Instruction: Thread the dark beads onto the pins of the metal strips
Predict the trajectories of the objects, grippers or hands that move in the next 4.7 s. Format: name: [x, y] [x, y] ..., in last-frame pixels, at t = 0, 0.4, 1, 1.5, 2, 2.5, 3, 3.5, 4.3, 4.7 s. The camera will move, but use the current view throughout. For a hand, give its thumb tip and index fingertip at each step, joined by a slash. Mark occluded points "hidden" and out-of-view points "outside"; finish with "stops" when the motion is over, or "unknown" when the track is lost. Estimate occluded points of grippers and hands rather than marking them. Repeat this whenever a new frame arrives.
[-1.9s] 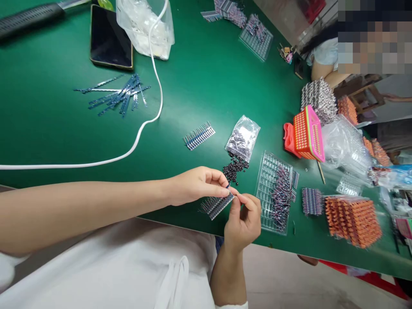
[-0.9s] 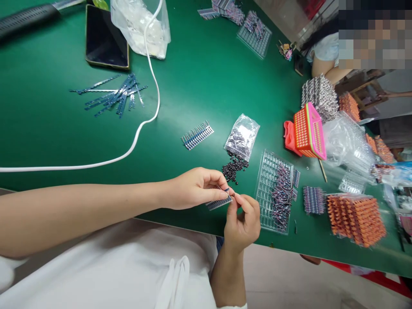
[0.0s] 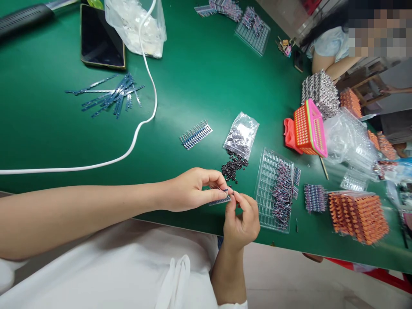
metal pin strip: [219, 200] [217, 202] [216, 204] [216, 203] [216, 202] [216, 203] [212, 206] [206, 213] stops
dark bead: hidden [234, 196] [234, 197] [234, 197] [234, 197] [234, 198] [229, 200] [227, 207] [225, 207] [224, 205]
left hand: [228, 196]/[225, 197] [229, 193]/[224, 194] [229, 195]/[224, 196] [228, 196]/[225, 197] [229, 196]/[225, 198] [227, 197]/[225, 197] [227, 198]/[223, 199] [226, 204]/[219, 205] [222, 205]/[216, 207] [221, 204]/[216, 207]
right hand: [232, 197]/[234, 195] [233, 200]/[233, 198] [235, 200]/[233, 200] [234, 201]/[232, 201] [234, 200]/[233, 201] [233, 200]/[233, 201] [230, 202]/[230, 202] [227, 207]/[227, 205] [224, 207]/[224, 205] [223, 205]/[223, 204]

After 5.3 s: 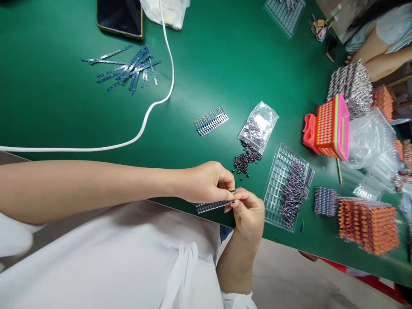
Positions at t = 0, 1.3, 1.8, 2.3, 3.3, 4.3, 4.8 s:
metal pin strip: [214, 205] [229, 194] [228, 195] [226, 205] [226, 177] stops
left hand: [233, 200]/[226, 201] [237, 191]/[237, 189] [237, 191]/[231, 197] [237, 200]/[232, 206] [241, 169]/[233, 171] stops
right hand: [232, 200]/[232, 200] [243, 193]/[243, 192] [241, 198]/[239, 196] [241, 203]/[236, 200] [291, 206]/[292, 198] [249, 190]/[242, 180] [250, 190]/[246, 181]

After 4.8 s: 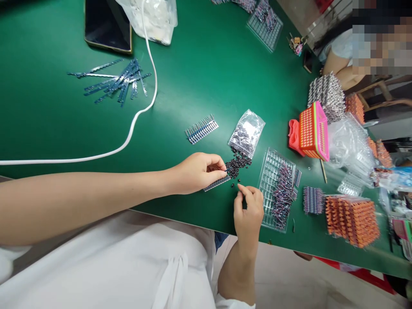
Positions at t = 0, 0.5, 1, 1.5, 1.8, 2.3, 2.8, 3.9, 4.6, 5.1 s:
metal pin strip: [217, 183] [217, 183] [217, 184] [222, 196] [225, 199] [226, 203] [224, 208] [224, 198] [218, 202] [214, 206]
left hand: [229, 173]/[223, 178] [228, 174]/[223, 178] [228, 175]/[224, 179] [231, 197]/[233, 199] [231, 202]/[233, 207] [231, 205]/[233, 208] [226, 214]/[232, 221] [234, 194]/[230, 195] [231, 194]/[226, 196] [229, 196]/[225, 196]
right hand: [242, 194]/[237, 185] [237, 192]/[233, 184] [236, 185]/[233, 184] [238, 199]/[235, 198] [237, 199]/[237, 197] [239, 197]/[242, 197] [240, 197]/[244, 195] [238, 198]/[235, 198] [234, 198]/[234, 200] [233, 199]/[232, 199]

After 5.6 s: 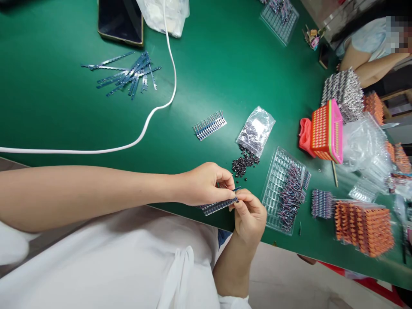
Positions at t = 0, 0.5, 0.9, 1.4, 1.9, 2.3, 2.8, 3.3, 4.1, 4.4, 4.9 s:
metal pin strip: [218, 206] [215, 208] [214, 208] [216, 206] [224, 206] [229, 202] [231, 198] [236, 203] [232, 194] [228, 204] [232, 194]
left hand: [235, 197]/[229, 199] [231, 199]/[226, 204] [233, 202]/[224, 205] [234, 198]/[227, 201] [240, 196]/[234, 193] [241, 195]/[236, 197] [238, 198]/[241, 204] [238, 202]/[242, 210] [235, 193]/[234, 198] [232, 198]/[230, 207] [240, 191]/[232, 195]
right hand: [236, 200]/[235, 199] [232, 203]/[233, 202] [231, 204]/[231, 203] [234, 200]/[232, 199] [245, 200]/[240, 197] [244, 203]/[242, 199] [244, 207]/[243, 204] [245, 209]/[242, 205] [243, 199]/[239, 197] [241, 203]/[237, 200] [311, 215]/[308, 212]

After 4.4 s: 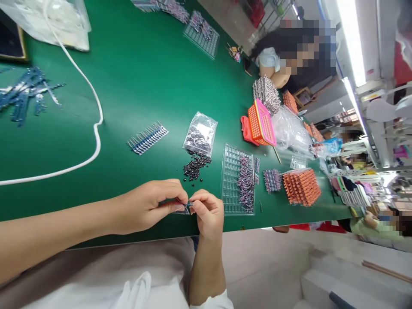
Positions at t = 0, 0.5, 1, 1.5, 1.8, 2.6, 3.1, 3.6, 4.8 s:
metal pin strip: [180, 209] [180, 197] [175, 187] [173, 183] [172, 184] [178, 199] stops
left hand: [181, 202]/[182, 210] [187, 192]/[182, 198] [185, 178]/[180, 183] [181, 174]/[178, 179] [182, 173]/[179, 178] [185, 192]/[185, 194] [186, 199]/[187, 200] [185, 197]/[186, 197] [185, 198]/[187, 200]
right hand: [193, 203]/[190, 202] [259, 192]/[259, 190] [222, 196]/[221, 188] [198, 188]/[191, 179] [194, 193]/[188, 187] [197, 192]/[197, 195] [197, 194]/[198, 192] [196, 196]/[194, 193] [194, 198]/[195, 196]

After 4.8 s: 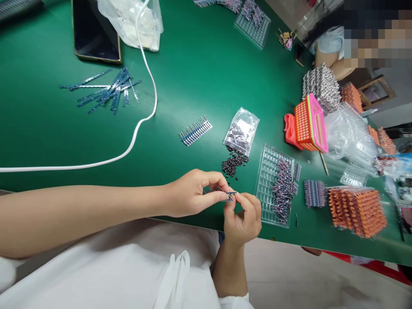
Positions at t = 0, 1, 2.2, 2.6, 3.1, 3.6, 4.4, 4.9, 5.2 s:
metal pin strip: [223, 197] [223, 196] [216, 203] [215, 204] [214, 206] [212, 208] [213, 207] [214, 200] [220, 198]
dark bead: hidden [236, 195] [233, 198] [230, 199] [228, 202] [225, 205] hidden hidden hidden
left hand: [228, 196]/[228, 198] [230, 193]/[226, 194] [228, 196]/[227, 195] [228, 195]/[223, 199] [225, 198]/[221, 204] [225, 200]/[219, 208] [223, 202]/[217, 209] [227, 193]/[222, 197] [225, 196]/[228, 191]
right hand: [232, 197]/[235, 196] [236, 197]/[235, 199] [233, 198]/[232, 199] [231, 200]/[230, 198] [227, 202]/[227, 200] [225, 205]/[225, 203] [224, 205]/[224, 203] [231, 199]/[227, 195] [233, 197]/[231, 196]

